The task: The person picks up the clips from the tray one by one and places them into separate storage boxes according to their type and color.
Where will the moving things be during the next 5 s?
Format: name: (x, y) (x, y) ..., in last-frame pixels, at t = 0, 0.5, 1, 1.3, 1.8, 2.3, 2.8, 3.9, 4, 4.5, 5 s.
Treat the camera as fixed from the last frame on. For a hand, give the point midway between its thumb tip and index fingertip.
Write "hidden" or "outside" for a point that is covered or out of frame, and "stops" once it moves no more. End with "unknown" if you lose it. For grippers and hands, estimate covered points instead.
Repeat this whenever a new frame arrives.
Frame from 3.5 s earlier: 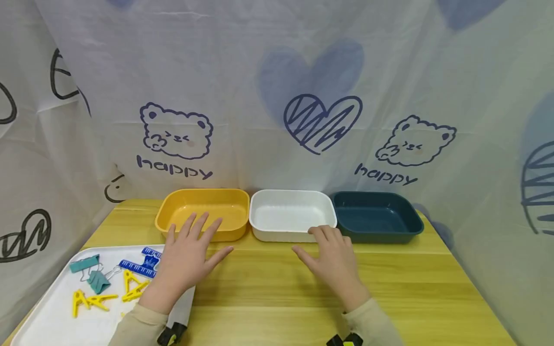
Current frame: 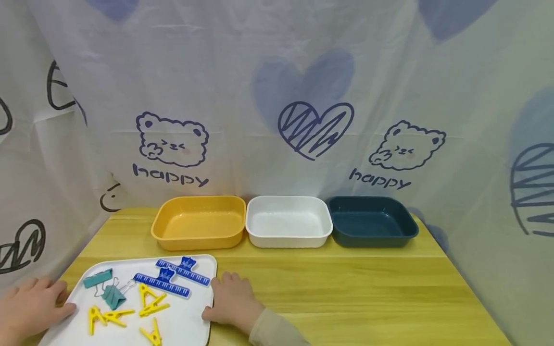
white tray: (135, 307) (156, 307) (178, 306) (191, 305) (214, 305) (239, 303) (262, 301) (296, 295) stops
right hand: (211, 293) (230, 293) (249, 293) (260, 293) (281, 290) (303, 293) (325, 293) (354, 288) (354, 288) (359, 282) (356, 271)

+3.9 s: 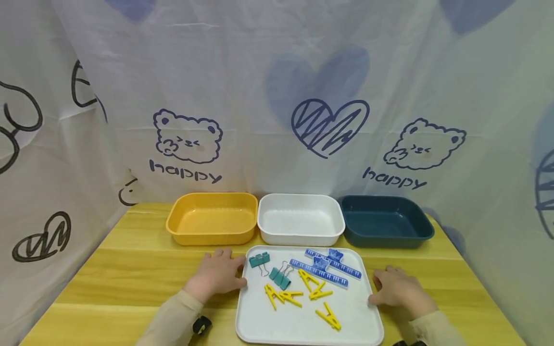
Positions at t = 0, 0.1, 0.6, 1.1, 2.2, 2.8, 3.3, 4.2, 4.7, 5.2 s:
yellow clothespin: (319, 293) (319, 293) (319, 293) (319, 293) (319, 293) (319, 293) (313, 287) (315, 285) (306, 274) (281, 269)
left hand: (244, 270) (245, 269) (241, 264) (223, 237) (190, 205) (191, 214) unknown
right hand: (366, 289) (366, 288) (372, 283) (368, 271) (328, 272) (323, 284) (323, 287) (326, 284) (323, 277) (302, 270)

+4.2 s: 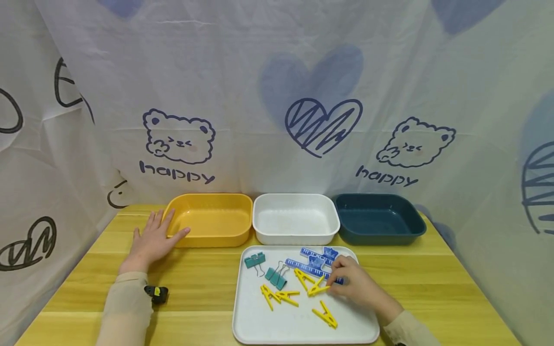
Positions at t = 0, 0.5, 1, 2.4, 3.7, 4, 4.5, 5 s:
yellow clothespin: (318, 288) (313, 278) (292, 273) (239, 232) (229, 211) stops
right hand: (322, 283) (319, 276) (299, 270) (248, 234) (236, 214) (233, 211) stops

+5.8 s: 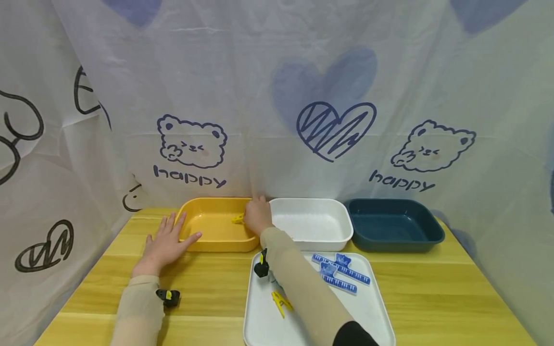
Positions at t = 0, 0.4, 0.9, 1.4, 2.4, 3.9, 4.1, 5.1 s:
right hand: (247, 214) (248, 214) (247, 215) (246, 216) (250, 210) (295, 236) (300, 241) (313, 269)

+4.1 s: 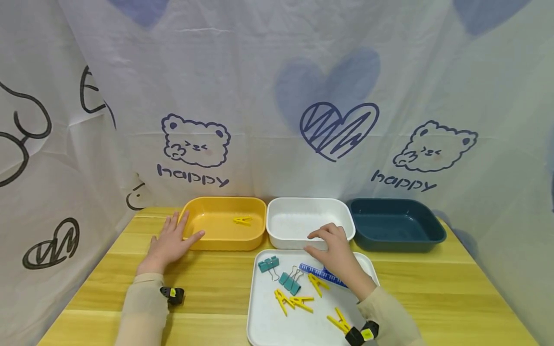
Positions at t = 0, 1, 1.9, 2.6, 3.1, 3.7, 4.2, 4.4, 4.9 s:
yellow clothespin: (317, 283) (317, 283) (316, 284) (316, 282) (317, 269) (306, 253) (285, 242) (276, 240) (257, 235)
right hand: (303, 240) (315, 268) (319, 280) (320, 275) (321, 265) (310, 251) (290, 241) (282, 238) (265, 233)

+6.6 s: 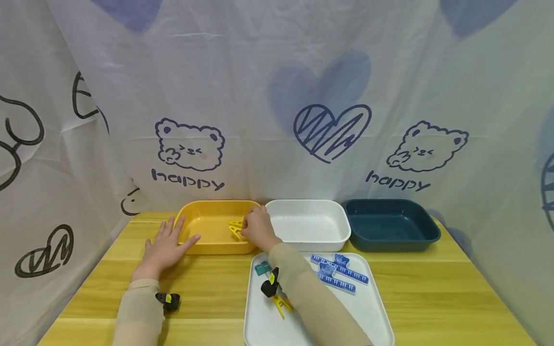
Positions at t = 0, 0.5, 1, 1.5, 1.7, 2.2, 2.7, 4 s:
right hand: (244, 229) (243, 228) (244, 227) (245, 225) (244, 225) (244, 226) (246, 224) (267, 224)

